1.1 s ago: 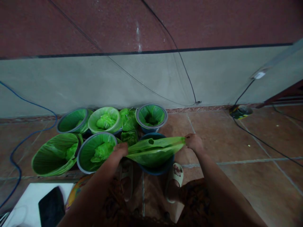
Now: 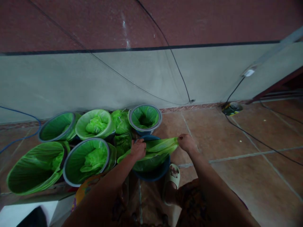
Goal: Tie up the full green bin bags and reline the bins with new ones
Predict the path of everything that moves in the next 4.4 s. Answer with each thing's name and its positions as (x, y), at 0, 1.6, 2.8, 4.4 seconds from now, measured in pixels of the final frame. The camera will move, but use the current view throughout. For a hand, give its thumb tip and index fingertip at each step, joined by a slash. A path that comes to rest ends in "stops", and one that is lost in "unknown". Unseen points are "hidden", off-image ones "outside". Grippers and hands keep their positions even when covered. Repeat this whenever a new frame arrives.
filled green drawstring bin bag: (152, 156) (152, 156) (151, 157) (145, 162)
left hand: (144, 151)/(145, 150) (141, 150)/(146, 149) (145, 142)/(143, 143) (149, 129)/(151, 128)
right hand: (180, 140)/(177, 140) (147, 151)/(148, 153) (146, 149)/(145, 145) (147, 139)/(146, 139)

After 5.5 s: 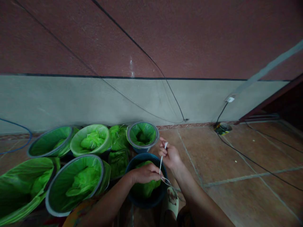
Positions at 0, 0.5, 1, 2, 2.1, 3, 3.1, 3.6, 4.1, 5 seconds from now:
filled green drawstring bin bag: (147, 182) (143, 175) (146, 175) (145, 173) (145, 173) (147, 177) (147, 178) (146, 176) (148, 177) (146, 176)
left hand: (161, 178)/(164, 183) (149, 154)/(148, 160) (148, 159)/(154, 163) (142, 154)/(142, 159) (142, 154)/(141, 159) (153, 154)/(150, 160) (152, 153)/(150, 158) (149, 157)/(148, 156) (149, 156)/(153, 151) (139, 163)/(142, 162)
right hand: (162, 143)/(161, 139) (151, 161)/(150, 167) unknown

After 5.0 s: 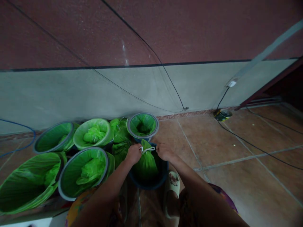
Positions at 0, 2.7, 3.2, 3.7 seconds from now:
filled green drawstring bin bag: (147, 162) (119, 122) stops
left hand: (140, 152)/(143, 151) (125, 136)/(125, 132) (123, 138)/(126, 135) (130, 139)/(133, 139)
right hand: (158, 151)/(156, 152) (115, 126)/(119, 117) unknown

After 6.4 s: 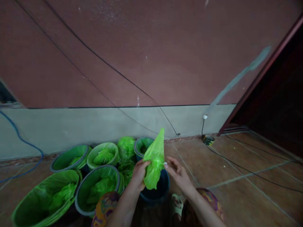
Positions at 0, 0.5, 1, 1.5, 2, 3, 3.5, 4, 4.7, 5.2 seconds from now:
empty green bin bag: (154, 160) (154, 171) (177, 169) (201, 182) (182, 196) (178, 184) (175, 176) (179, 144) (162, 165) (169, 187)
right hand: (167, 164)/(167, 156) (190, 174)/(184, 172) (212, 165)/(212, 166) (180, 186)/(179, 181) (206, 170)/(202, 169) (199, 164)/(192, 157) unknown

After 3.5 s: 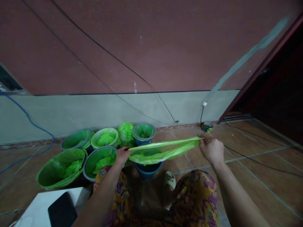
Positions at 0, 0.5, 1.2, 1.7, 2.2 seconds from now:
empty green bin bag: (163, 151) (165, 121) (153, 142) (157, 159) (155, 181)
left hand: (133, 150)/(132, 149) (122, 136)/(120, 127) (108, 148)/(108, 145) (129, 152)/(137, 157) unknown

